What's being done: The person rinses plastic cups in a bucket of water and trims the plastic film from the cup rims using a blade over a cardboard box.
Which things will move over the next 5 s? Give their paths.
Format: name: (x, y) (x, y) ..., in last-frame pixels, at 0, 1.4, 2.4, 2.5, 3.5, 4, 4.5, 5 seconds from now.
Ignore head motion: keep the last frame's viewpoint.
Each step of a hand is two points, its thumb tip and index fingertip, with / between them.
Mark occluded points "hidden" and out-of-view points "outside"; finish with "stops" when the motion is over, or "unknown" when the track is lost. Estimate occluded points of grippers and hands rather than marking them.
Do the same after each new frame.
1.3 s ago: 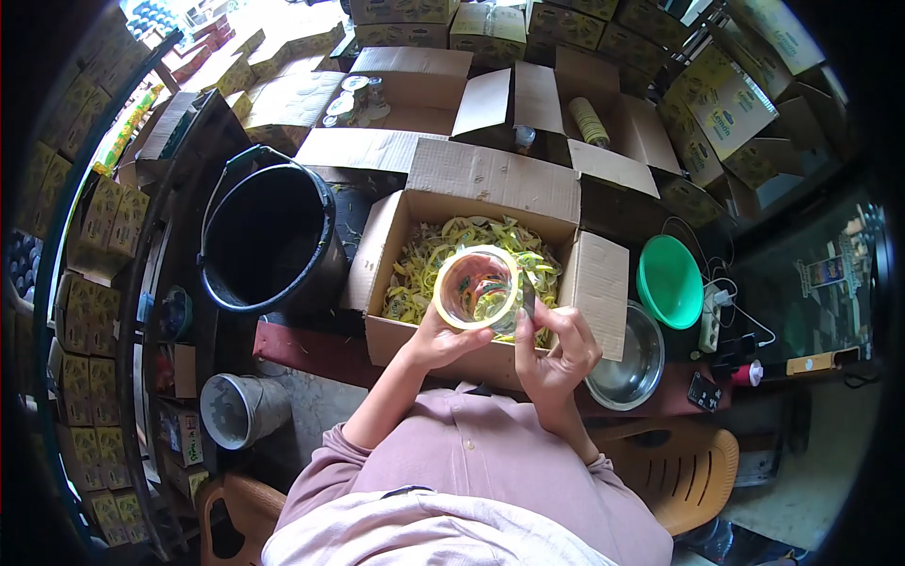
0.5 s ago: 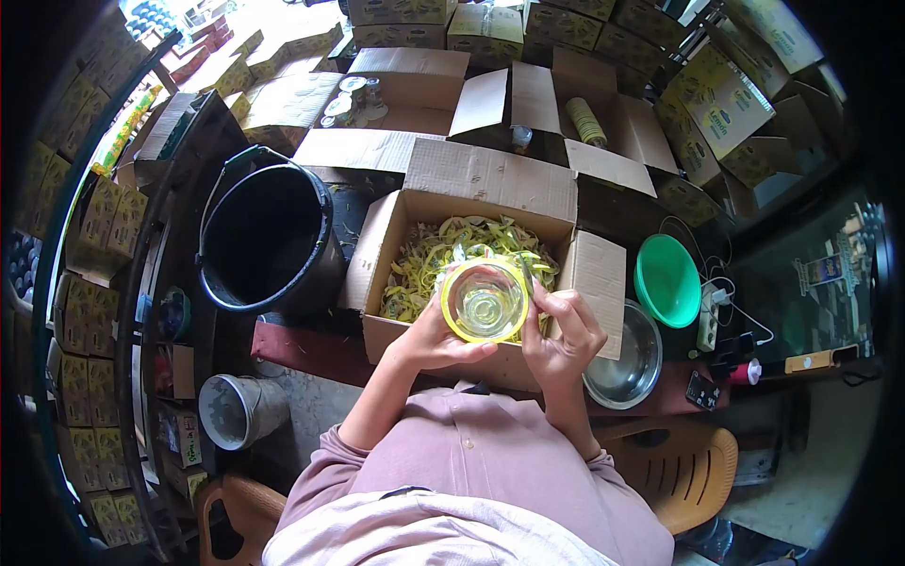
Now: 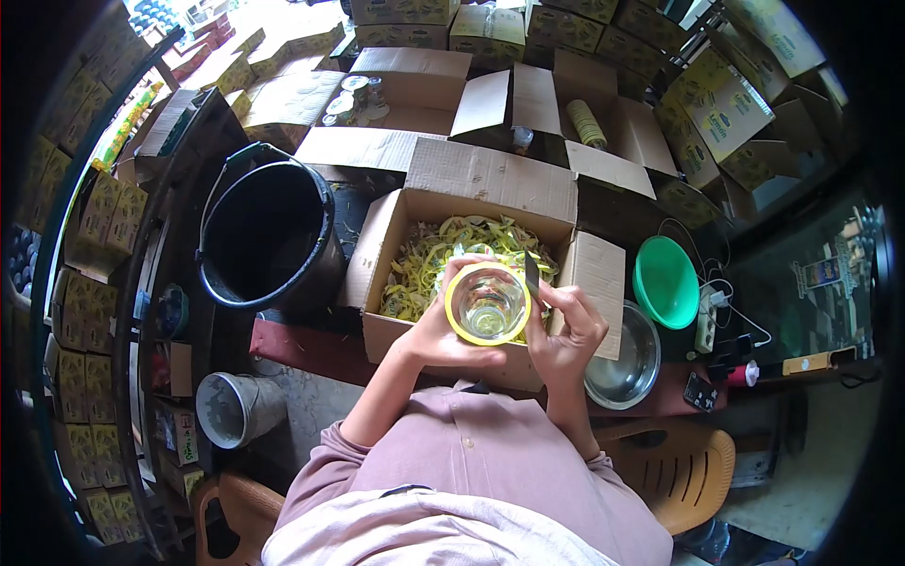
clear plastic cup with yellow rim: (488, 303) (481, 281) (492, 304) (492, 304) (488, 296) stops
left hand: (504, 351)/(497, 267) (497, 317)/(488, 248) (503, 347)/(509, 279) (502, 348)/(509, 278) (503, 340)/(495, 264) (510, 328)/(497, 257) (505, 329)/(501, 271) (504, 336)/(499, 263)

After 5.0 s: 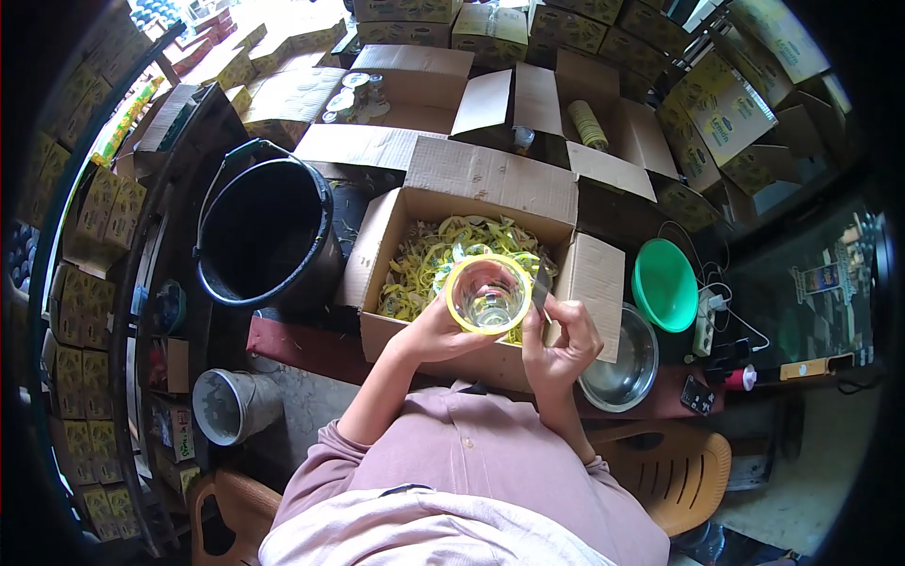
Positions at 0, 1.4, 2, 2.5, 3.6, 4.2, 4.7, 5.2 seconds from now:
clear plastic cup with yellow rim: (489, 294) (494, 300) (495, 301) (486, 305) (442, 307) (446, 283) stops
flat metal blade: (540, 287) (540, 292) (544, 288) (545, 308) (504, 297) (513, 261) (491, 272) (498, 272)
left hand: (503, 339)/(499, 266) (502, 343)/(506, 276) (497, 349)/(505, 275) (500, 349)/(499, 275) (459, 356)/(457, 267) (458, 333)/(461, 242) (452, 329)/(453, 240) (458, 331)/(462, 247)
right hand: (531, 309)/(542, 300) (533, 310)/(543, 306) (536, 311)/(546, 305) (536, 323)/(547, 319) (492, 319)/(501, 314) (499, 281)/(512, 274) (482, 292)/(490, 282) (487, 292)/(496, 283)

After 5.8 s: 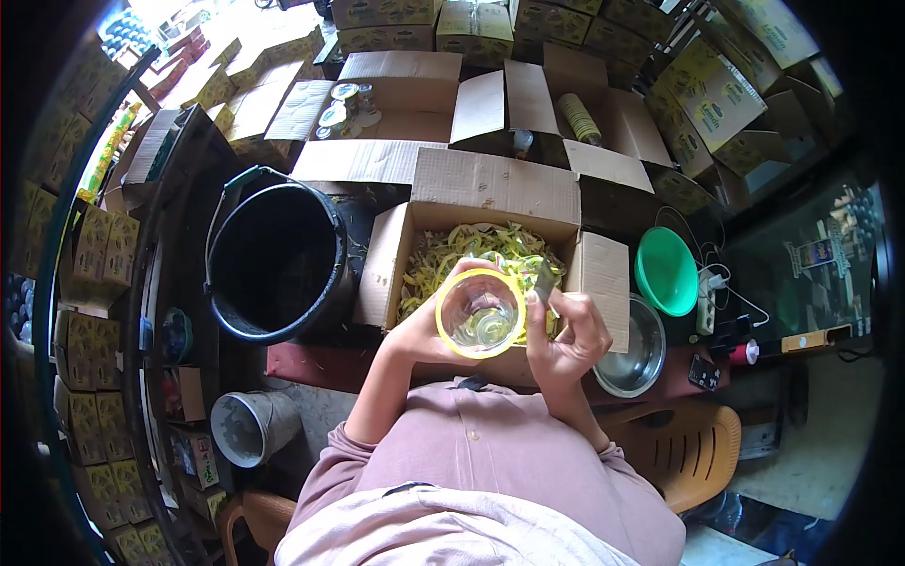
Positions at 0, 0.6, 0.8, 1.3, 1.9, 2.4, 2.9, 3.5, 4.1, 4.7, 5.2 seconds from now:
clear plastic cup with yellow rim: (481, 313) (475, 305) (476, 314) (472, 284) (478, 291) (475, 298) (479, 302) (475, 302) (442, 276) (456, 283) (461, 288)
flat metal blade: (543, 283) (524, 295) (524, 289) (531, 285) (528, 284) (538, 285) (529, 287) (544, 288) (566, 291) (585, 322) (585, 322)
left hand: (491, 364)/(502, 276) (487, 357)/(497, 273) (487, 360)/(497, 278) (501, 327)/(487, 250) (499, 334)/(494, 261) (491, 345)/(491, 265) (494, 345)/(493, 266) (484, 347)/(495, 267) (465, 315)/(453, 247) (476, 318)/(467, 256) (479, 324)/(474, 262)
right hand: (534, 300)/(544, 293) (520, 316)/(530, 309) (521, 312)/(529, 305) (523, 304)/(535, 298) (522, 305)/(529, 290) (527, 304)/(539, 292) (522, 311)/(528, 298) (532, 305)/(548, 303) (563, 303)/(588, 273) (580, 331)/(604, 314) (586, 341)/(591, 320)

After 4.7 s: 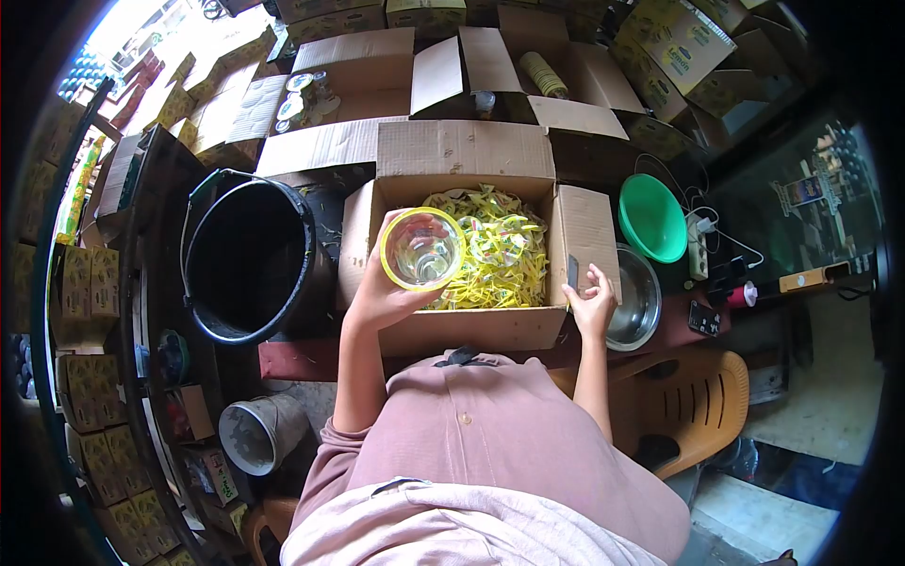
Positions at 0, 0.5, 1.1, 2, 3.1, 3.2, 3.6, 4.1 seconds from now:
clear plastic cup with yellow rim: (423, 249) (429, 254) (439, 280) (436, 250) (264, 238) (266, 240) (268, 255) (262, 252)
flat metal blade: (573, 277) (573, 277) (546, 259) (574, 283) stops
left hand: (450, 283)/(430, 219) (454, 290)/(439, 224) (463, 305)/(444, 238) (460, 282)/(435, 218) (244, 253)/(253, 224) (253, 256)/(255, 228) (235, 280)/(253, 238) (243, 387)/(272, 310)
right hand: (569, 286)/(591, 267) (576, 296)/(578, 274) (538, 274)/(531, 238) (600, 306)/(590, 299) (505, 283)/(501, 261) (493, 278)/(490, 253) (290, 281)/(278, 207) (288, 265)/(271, 234)

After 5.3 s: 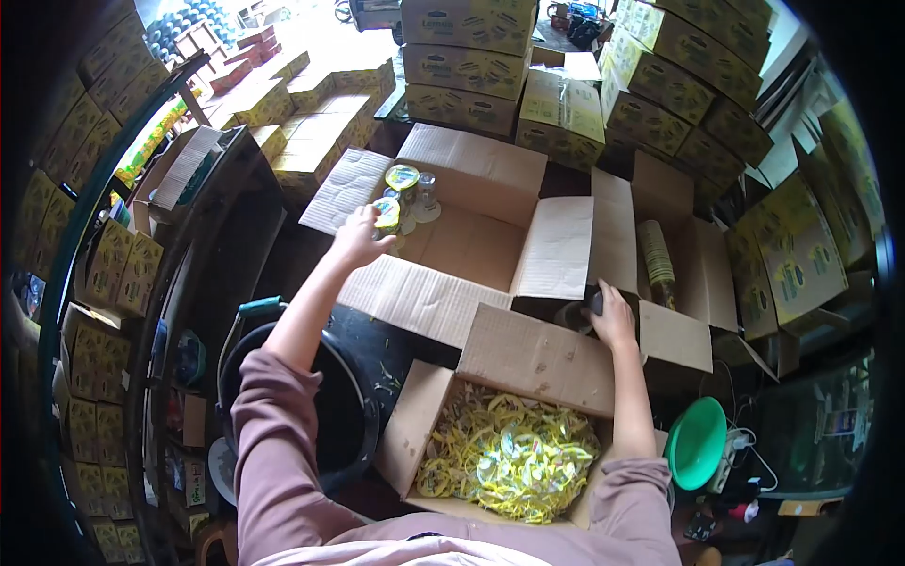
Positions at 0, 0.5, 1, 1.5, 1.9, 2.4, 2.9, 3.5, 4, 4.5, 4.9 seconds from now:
flat metal blade: (598, 513) (598, 513) (598, 513) (598, 513) (598, 513) (598, 513) (598, 513) (598, 474) (289, 452) (295, 453) (300, 453)
plastic cup with lemon film lid: (426, 194) (430, 197) (448, 186) (266, 295) (288, 524) (261, 440) (281, 434) (295, 432) (291, 445) (294, 449) (298, 452)
left hand: (392, 239)/(374, 214) (435, 203)/(431, 168) (447, 181)/(436, 160) (234, 351)/(268, 331) outside/(314, 514) (292, 482)/(273, 437) (295, 460)/(288, 432) (308, 464)/(299, 438) (310, 473)/(276, 437) (312, 479)/(279, 440) (316, 483)/(284, 441)
right hand: (587, 314)/(601, 280) (582, 433)/(585, 406) (572, 459)/(571, 455) (615, 541)/(618, 538) (593, 539)/(597, 534) (561, 508)/(560, 505) (604, 527)/(612, 532) (579, 498)/(597, 484) (306, 501)/(279, 480) (316, 502)/(289, 485) (324, 505)/(295, 486)

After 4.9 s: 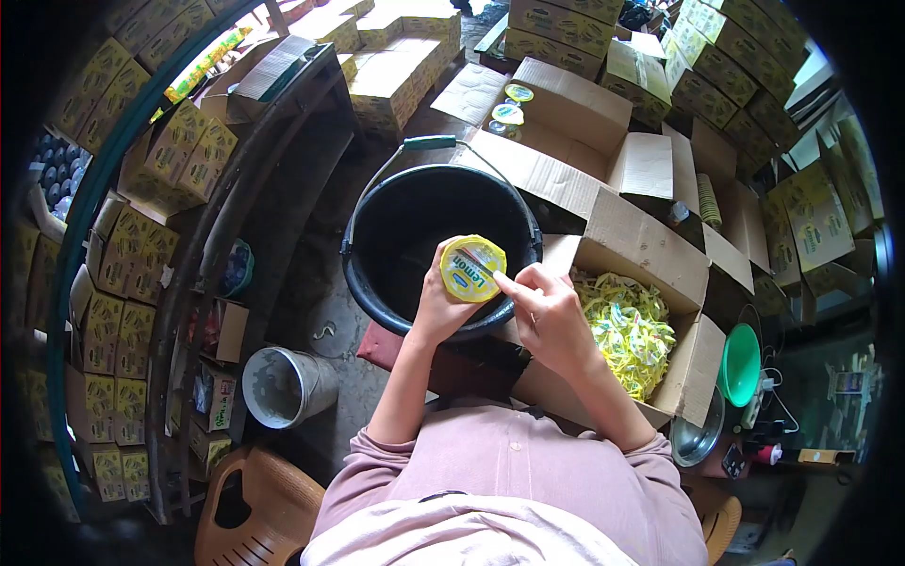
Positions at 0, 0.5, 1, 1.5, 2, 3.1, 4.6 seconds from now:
flat metal blade: (481, 265) (512, 281) (497, 257) (468, 264) (466, 273) (580, 349) (689, 361)
plastic cup with lemon film lid: (472, 269) (461, 261) (456, 263) (456, 265) (457, 265) (435, 284) (419, 244)
left hand: (498, 296)/(475, 244) (488, 286)/(455, 240) (489, 280)/(442, 237) (484, 278)/(445, 242) (480, 280)/(444, 242) (456, 281)/(454, 246) (440, 276)/(439, 217)
right hand: (520, 309)/(499, 280) (557, 320)/(539, 295) (534, 292)/(519, 267) (498, 298)/(485, 275) (491, 311)/(479, 288) (602, 380)/(597, 360) (684, 385)/(688, 370)

